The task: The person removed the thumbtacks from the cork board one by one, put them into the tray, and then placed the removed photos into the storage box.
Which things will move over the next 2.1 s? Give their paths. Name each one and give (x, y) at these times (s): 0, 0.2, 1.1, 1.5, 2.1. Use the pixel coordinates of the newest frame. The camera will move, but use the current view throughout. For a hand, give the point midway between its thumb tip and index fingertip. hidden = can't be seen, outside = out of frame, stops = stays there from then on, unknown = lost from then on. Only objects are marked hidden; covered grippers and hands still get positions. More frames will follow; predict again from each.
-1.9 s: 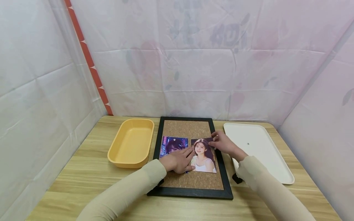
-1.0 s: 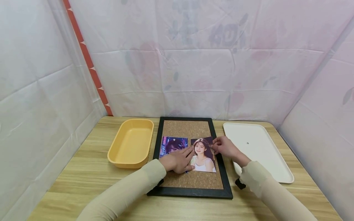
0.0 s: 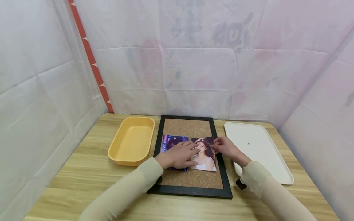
photo of woman in white top: (204, 154) (203, 154) (203, 153) (203, 151) (201, 147)
left hand: (202, 159) (201, 157) (189, 155) (180, 152) (170, 152)
right hand: (217, 146) (217, 146) (217, 146) (217, 143) (215, 139)

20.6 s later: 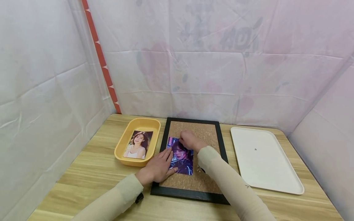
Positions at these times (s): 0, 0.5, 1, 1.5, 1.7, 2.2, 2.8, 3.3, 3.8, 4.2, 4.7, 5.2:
small metal thumbtack: hidden hidden hidden (182, 138) (185, 138) (192, 137) (199, 136) (204, 137) (209, 137) (214, 138) (218, 138) (225, 140)
right hand: (183, 142) (183, 142) (183, 141) (186, 139) (188, 138) (195, 138) (203, 137) (209, 138) (214, 138) (219, 139) (224, 139) (231, 142)

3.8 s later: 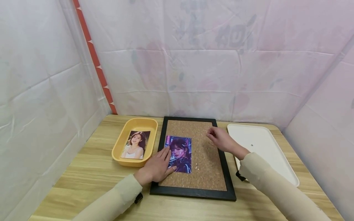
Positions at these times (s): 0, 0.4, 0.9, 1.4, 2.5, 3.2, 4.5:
small metal thumbtack: (207, 135) (211, 136) (216, 136) (223, 138) hidden hidden hidden
right hand: (212, 136) (216, 136) (221, 137) (228, 139) (239, 144) (240, 149) (250, 150)

